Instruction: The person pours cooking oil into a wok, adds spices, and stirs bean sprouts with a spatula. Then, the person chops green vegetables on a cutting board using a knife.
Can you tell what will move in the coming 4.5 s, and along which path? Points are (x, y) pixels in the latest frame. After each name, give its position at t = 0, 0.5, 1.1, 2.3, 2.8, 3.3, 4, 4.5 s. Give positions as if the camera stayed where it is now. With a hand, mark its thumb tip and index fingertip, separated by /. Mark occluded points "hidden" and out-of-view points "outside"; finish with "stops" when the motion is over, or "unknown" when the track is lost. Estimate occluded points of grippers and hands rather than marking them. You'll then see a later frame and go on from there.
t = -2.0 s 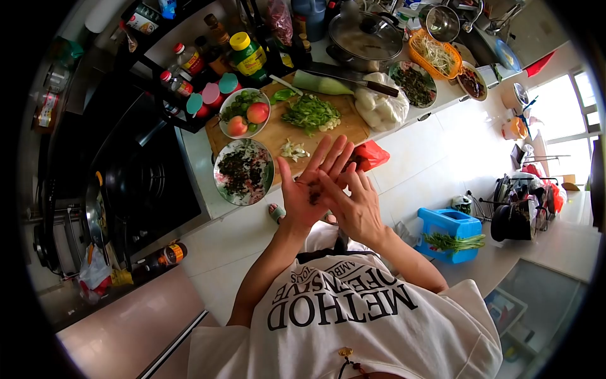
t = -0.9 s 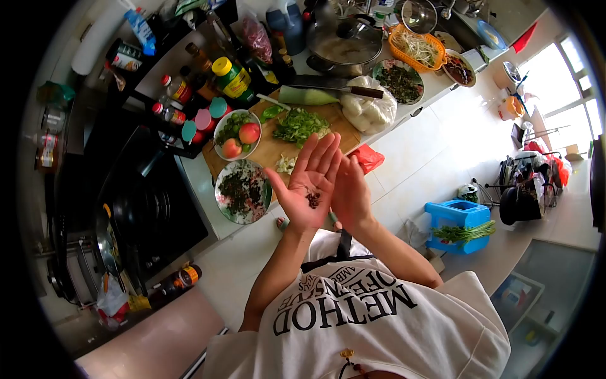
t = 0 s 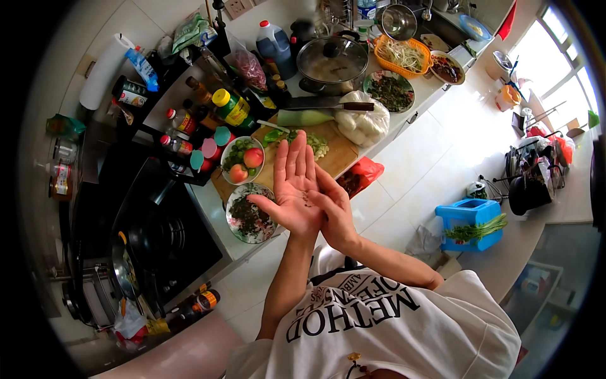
small heap of dark peppercorns: (308, 202) (326, 203) (389, 187) hidden hidden hidden hidden hidden
pink spice jar lid: (208, 148) (208, 148) (208, 148) (208, 148) (202, 149) (206, 142) (196, 135) (196, 135)
left hand: (241, 198)/(282, 138) (239, 187)/(279, 139) (361, 177)/(359, 162) (280, 181)/(290, 158) (199, 227)/(205, 235) (195, 241)/(198, 251) (195, 237)/(195, 246) (199, 227)/(200, 234)
right hand: (311, 194)/(308, 163) (333, 172)/(309, 163) (401, 161)/(381, 153) (272, 224)/(251, 192) (207, 164)/(204, 156) (204, 144)/(203, 138) (215, 151)/(216, 151) (210, 150)/(209, 147)

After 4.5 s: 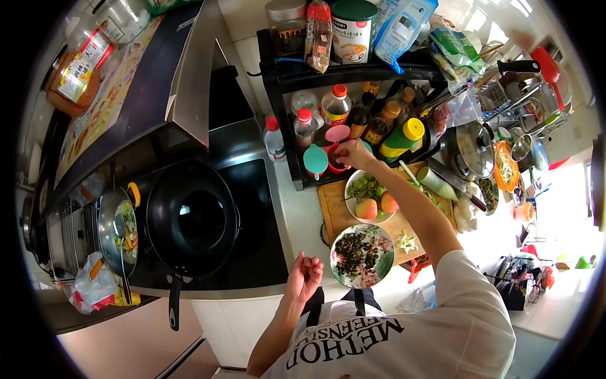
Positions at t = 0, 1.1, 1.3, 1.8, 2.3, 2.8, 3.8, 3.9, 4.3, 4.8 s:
left hand: (298, 253)/(304, 266) (326, 200)/(333, 198) (327, 198)/(334, 195) (314, 211)/(315, 204) (319, 243)/(322, 234) (327, 269)/(330, 265) (261, 290)/(267, 288) (216, 279)/(222, 276) (147, 213)/(171, 208) (177, 213)/(178, 200)
right hand: (340, 160)/(337, 154) (349, 208)/(329, 197) (348, 204)/(328, 191) (337, 169)/(331, 159) (325, 237)/(323, 235) (337, 271)/(334, 271) (280, 304)/(275, 299) (234, 289)/(227, 286) (195, 269)/(184, 257) (272, 315)/(266, 304)

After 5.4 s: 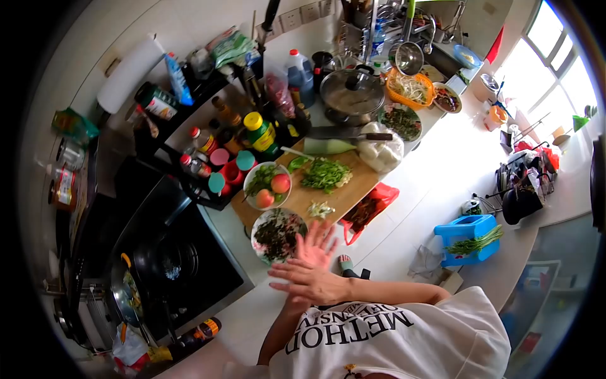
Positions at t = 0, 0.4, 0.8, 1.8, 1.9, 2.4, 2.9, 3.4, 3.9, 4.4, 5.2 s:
pile of chopped garlic: (321, 209) (321, 209) (321, 209) (321, 209) (321, 209) (321, 209) (321, 209) (329, 222) (336, 234) (338, 236) (328, 256)
left hand: (292, 236)/(317, 221) (344, 204)/(345, 174) (424, 192)/(422, 162) (449, 135)/(414, 112) (461, 136)/(424, 119) (393, 172)/(370, 145) (334, 229)/(344, 220) (329, 225)/(339, 217) (329, 229)/(334, 226) (331, 226)/(339, 221) (317, 252)/(322, 240)
right hand: (294, 301)/(273, 283) (379, 193)/(374, 187) (387, 170)/(358, 170) (470, 147)/(435, 123) (459, 115)/(422, 93) (425, 197)/(392, 166) (325, 212)/(319, 202) (319, 220)/(312, 215) (332, 227)/(320, 219) (348, 233)/(336, 227) (271, 67)/(278, 67)

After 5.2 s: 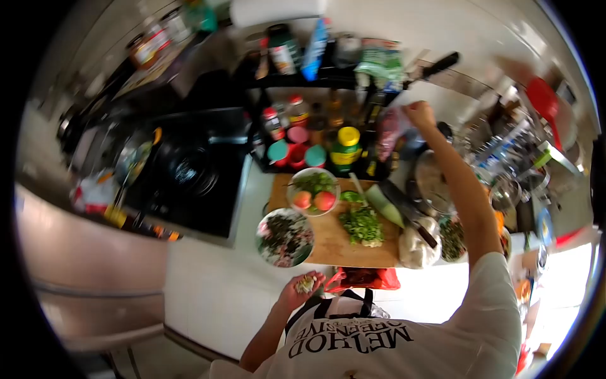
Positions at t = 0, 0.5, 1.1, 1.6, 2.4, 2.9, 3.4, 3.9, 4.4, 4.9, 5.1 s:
pile of chopped garlic: (305, 284) (182, 206) (190, 168) stops
clear zip bag of dried chilies: (393, 131) (405, 147) (349, 230) (337, 248) (336, 252) (336, 253) (335, 254) (335, 254) (334, 260) (332, 250) (332, 253)
left hand: (300, 276)/(313, 271) (174, 199)/(179, 192) (164, 146)/(162, 146) (324, 237)/(323, 237) (332, 250)/(335, 252) (332, 251)/(335, 251) (337, 255)/(335, 254) (341, 255)/(338, 260) (329, 263)/(322, 265) stops
right hand: (401, 106)/(406, 111) (422, 133)/(420, 140) (370, 234)/(370, 240) (342, 252)/(340, 251) (339, 261)/(342, 254) (341, 259)/(344, 256) (344, 259)/(346, 256) (348, 262)/(348, 262) (350, 271)/(351, 266) (329, 251)/(330, 247) (334, 253)/(334, 251)

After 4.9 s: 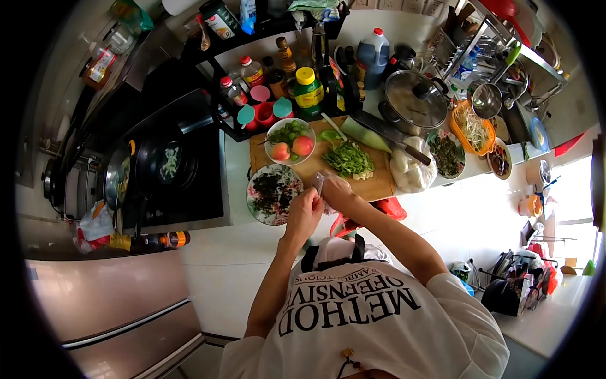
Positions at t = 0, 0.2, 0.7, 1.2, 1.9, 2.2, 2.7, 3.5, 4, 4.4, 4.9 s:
clear zip bag of dried chilies: (323, 191) (324, 194) (331, 186) (321, 176) (347, 172) stops
bunch of dried red chilies: hidden hidden (328, 175) (323, 152) (236, 148) (171, 181) (129, 189) (126, 231) (134, 226) (138, 192) (147, 187)
metal spatula with dark red handle: hidden hidden hidden hidden hidden (90, 217) (85, 216) (89, 226) (80, 232) (77, 246) (88, 241)
left hand: (321, 199)/(314, 202) (318, 196)/(312, 200) (315, 176)/(310, 182) (313, 162)/(306, 168) (260, 240)/(257, 238) (205, 271)/(206, 268) (113, 222)/(105, 222) (110, 225)/(115, 227) (103, 230)/(109, 233) (113, 254)/(119, 255) (126, 255)/(133, 256)
right hand: (319, 192)/(319, 188) (323, 192)/(324, 189) (331, 171)/(326, 167) (332, 146)/(330, 144) (243, 141)/(244, 138) (169, 175)/(171, 173) (127, 183)/(129, 183) (123, 227)/(125, 225) (132, 224)/(134, 220) (137, 189)/(139, 186) (146, 184)/(149, 180)

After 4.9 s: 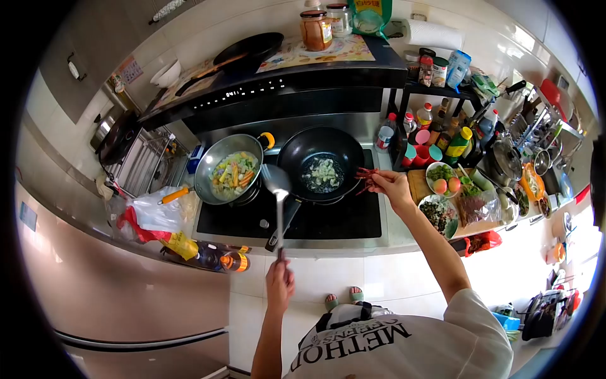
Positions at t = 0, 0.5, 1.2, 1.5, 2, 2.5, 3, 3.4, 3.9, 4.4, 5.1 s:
bunch of dried red chilies: (366, 179) (392, 209) (346, 171) (324, 147) hidden hidden hidden hidden hidden hidden hidden
metal spatula with dark red handle: (280, 218) (313, 202) (288, 218) (291, 221) (320, 217) hidden hidden hidden hidden hidden (345, 191)
orange colander of bean sprouts: (532, 181) (532, 181) (532, 181) (532, 181) (532, 181) (532, 181) (532, 181) (534, 182) (548, 194) (534, 189) (329, 283)
left hand: (280, 262)/(289, 265) (315, 202)/(312, 209) (281, 245)/(287, 247) (281, 250)/(289, 251) (308, 234)/(320, 235) (351, 220)/(363, 214) (431, 261)/(438, 260) (437, 263)/(440, 264) (438, 259)/(439, 260) (506, 228)/(503, 231) (343, 318)/(334, 303)
right hand: (374, 175)/(371, 173) (401, 206)/(396, 203) (353, 169)/(351, 166) (326, 139)/(327, 138) (383, 204)/(379, 208) (479, 253)/(476, 249) (534, 204)/(531, 204) (536, 196)/(534, 199) (552, 207)/(550, 210) (544, 217)/(541, 216) (349, 205)/(351, 190)

